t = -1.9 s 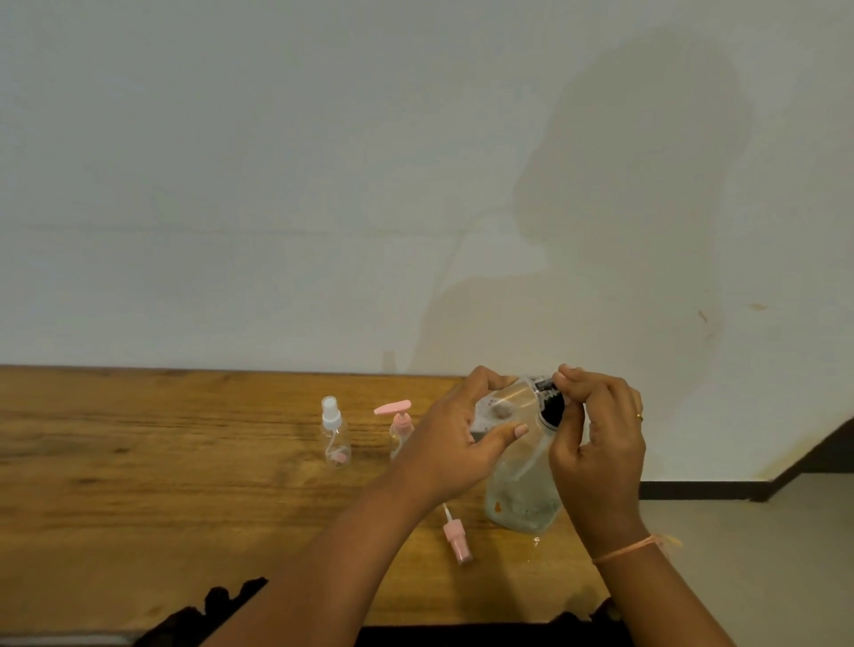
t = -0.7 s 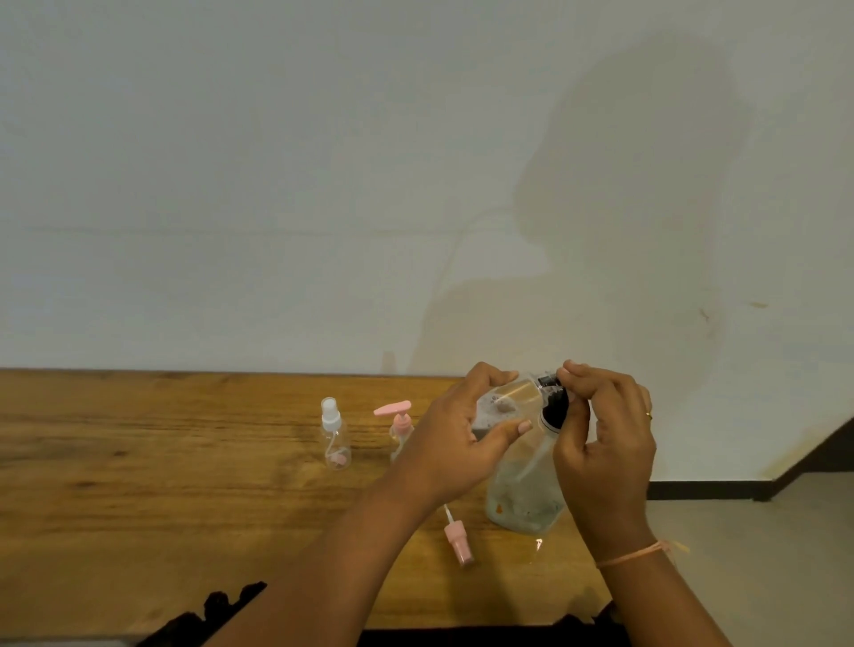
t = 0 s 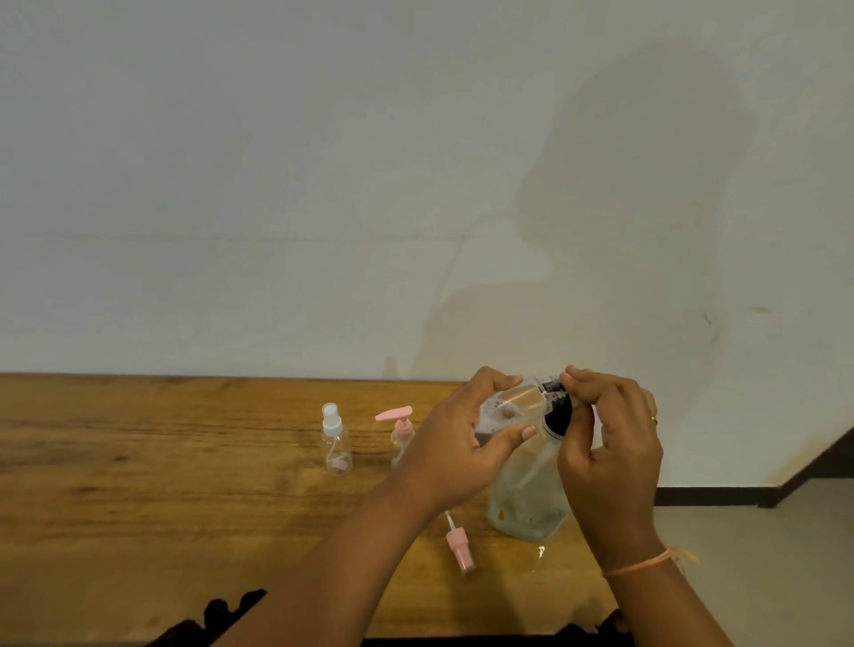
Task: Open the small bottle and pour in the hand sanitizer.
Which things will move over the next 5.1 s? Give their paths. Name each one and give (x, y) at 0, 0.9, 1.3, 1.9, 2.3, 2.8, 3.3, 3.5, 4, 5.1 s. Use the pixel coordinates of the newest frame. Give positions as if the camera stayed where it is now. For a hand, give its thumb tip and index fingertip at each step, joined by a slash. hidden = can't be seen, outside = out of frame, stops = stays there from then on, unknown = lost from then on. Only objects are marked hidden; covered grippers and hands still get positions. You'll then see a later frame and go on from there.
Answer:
left hand: (535, 421)/(524, 390) (534, 425)/(523, 397) (527, 426)/(516, 403) (534, 424)/(525, 395) (535, 422)/(528, 392) (545, 416)/(537, 386) (542, 414)/(540, 370) (540, 419)/(538, 372) (537, 420)/(536, 373) (548, 418)/(543, 374)

